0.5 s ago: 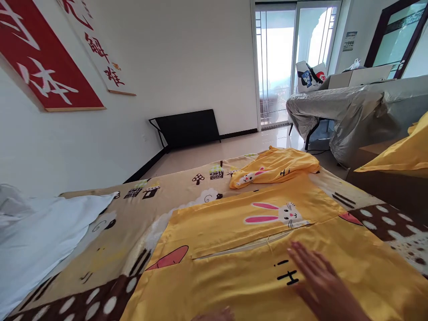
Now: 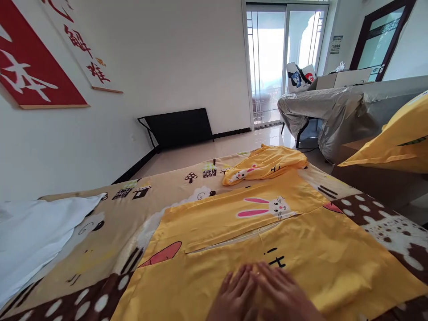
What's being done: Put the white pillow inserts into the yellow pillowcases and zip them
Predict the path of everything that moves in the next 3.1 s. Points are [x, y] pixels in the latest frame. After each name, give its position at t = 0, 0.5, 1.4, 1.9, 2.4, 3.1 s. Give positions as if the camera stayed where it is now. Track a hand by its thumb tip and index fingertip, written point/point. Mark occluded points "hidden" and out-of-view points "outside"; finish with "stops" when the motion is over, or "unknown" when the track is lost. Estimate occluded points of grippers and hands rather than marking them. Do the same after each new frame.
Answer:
left hand: [253, 311]/[258, 278] [189, 270]/[194, 249] unknown
right hand: [266, 305]/[252, 272] [290, 232]/[283, 214] [283, 186]/[284, 178] [236, 230]/[231, 217] [230, 255]/[224, 238] [234, 253]/[227, 238]

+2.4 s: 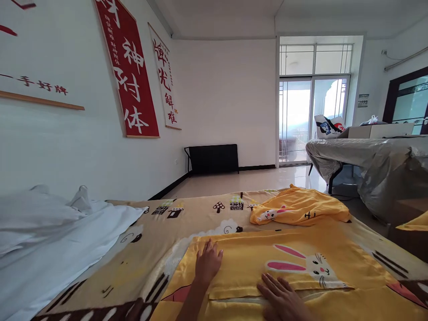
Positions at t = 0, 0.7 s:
left hand: [219, 252]/[217, 244] [241, 261]/[237, 251]
right hand: [264, 314]/[256, 286] [272, 311]/[261, 287]

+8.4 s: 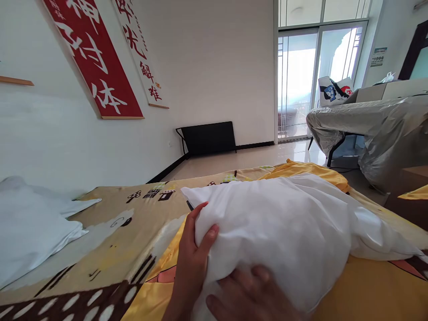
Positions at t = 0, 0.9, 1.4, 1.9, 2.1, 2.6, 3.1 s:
white pillow insert: [284, 236] [286, 235] [283, 237] [279, 237] [285, 238] [315, 234] [321, 236]
left hand: [216, 223]/[206, 206] [197, 216]/[199, 228] [191, 219]/[191, 225] [186, 217]/[187, 215] [193, 220]/[194, 216] [239, 263]/[238, 271] [261, 281]/[272, 275]

